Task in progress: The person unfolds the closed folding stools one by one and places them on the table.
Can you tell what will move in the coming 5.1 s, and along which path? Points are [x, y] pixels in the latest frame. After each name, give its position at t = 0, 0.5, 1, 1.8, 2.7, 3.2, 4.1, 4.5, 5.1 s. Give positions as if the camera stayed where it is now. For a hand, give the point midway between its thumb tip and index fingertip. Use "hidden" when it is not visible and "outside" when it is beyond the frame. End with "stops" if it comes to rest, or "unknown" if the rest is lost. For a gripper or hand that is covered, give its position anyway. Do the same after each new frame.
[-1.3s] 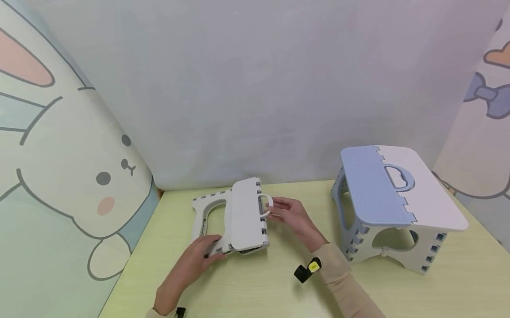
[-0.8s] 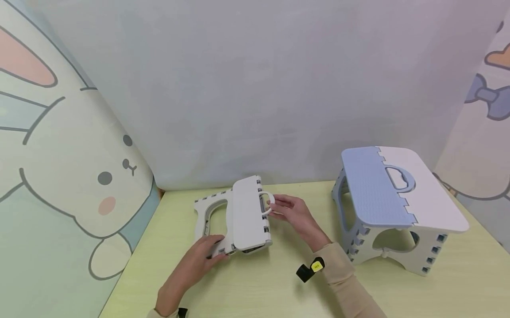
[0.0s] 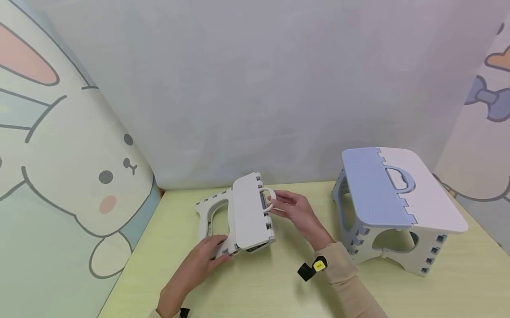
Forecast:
left hand: [228, 252] [229, 253] [230, 254] [233, 255] [238, 259] [240, 260] [242, 264] stops
right hand: [272, 199] [272, 198] [273, 197] [273, 195] [274, 193] [274, 193] [275, 190] stops

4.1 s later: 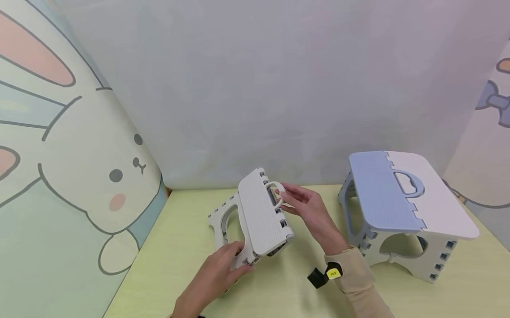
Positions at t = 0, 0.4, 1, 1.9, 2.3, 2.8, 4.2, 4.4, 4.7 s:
left hand: [248, 265] [251, 266] [252, 265] [257, 265] [257, 265] [259, 263] [262, 262] stops
right hand: [282, 192] [281, 190] [281, 188] [278, 184] [277, 182] [274, 180] [268, 176] stops

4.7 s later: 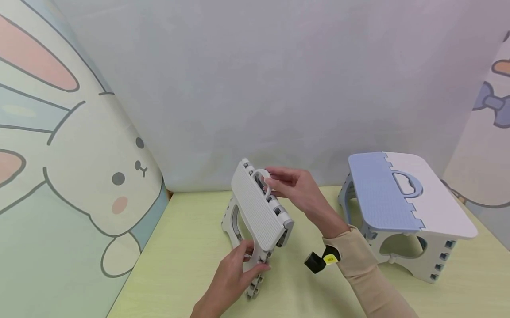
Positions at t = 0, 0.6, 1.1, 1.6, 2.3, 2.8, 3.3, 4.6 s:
right hand: [266, 177] [264, 176] [263, 175] [259, 175] [256, 175] [253, 175] [250, 176] [243, 178]

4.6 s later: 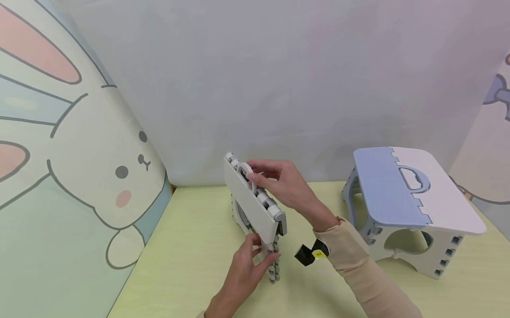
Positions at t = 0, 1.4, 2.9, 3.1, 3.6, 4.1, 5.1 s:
right hand: [247, 172] [235, 181] [252, 181] [255, 182] [259, 187] [261, 192] [264, 203]

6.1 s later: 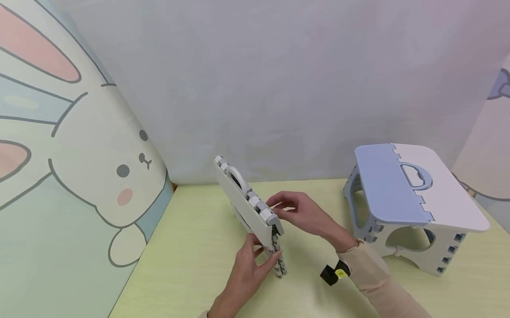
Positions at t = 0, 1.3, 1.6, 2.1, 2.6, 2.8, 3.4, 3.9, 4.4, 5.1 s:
right hand: [270, 211] [274, 228] [275, 233] [278, 241] [277, 247] [276, 248] [276, 250] [273, 247] stops

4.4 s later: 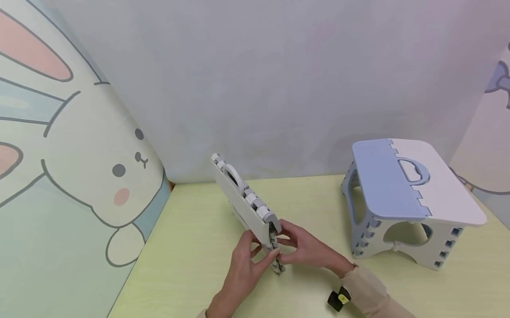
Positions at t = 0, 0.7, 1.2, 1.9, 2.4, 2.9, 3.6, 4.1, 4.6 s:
left hand: [272, 242] [271, 242] [269, 243] [265, 244] [264, 245] [262, 246] [259, 244] stops
right hand: [271, 244] [270, 244] [272, 243] [276, 243] [280, 240] [280, 238] [282, 233] [283, 230] [285, 229]

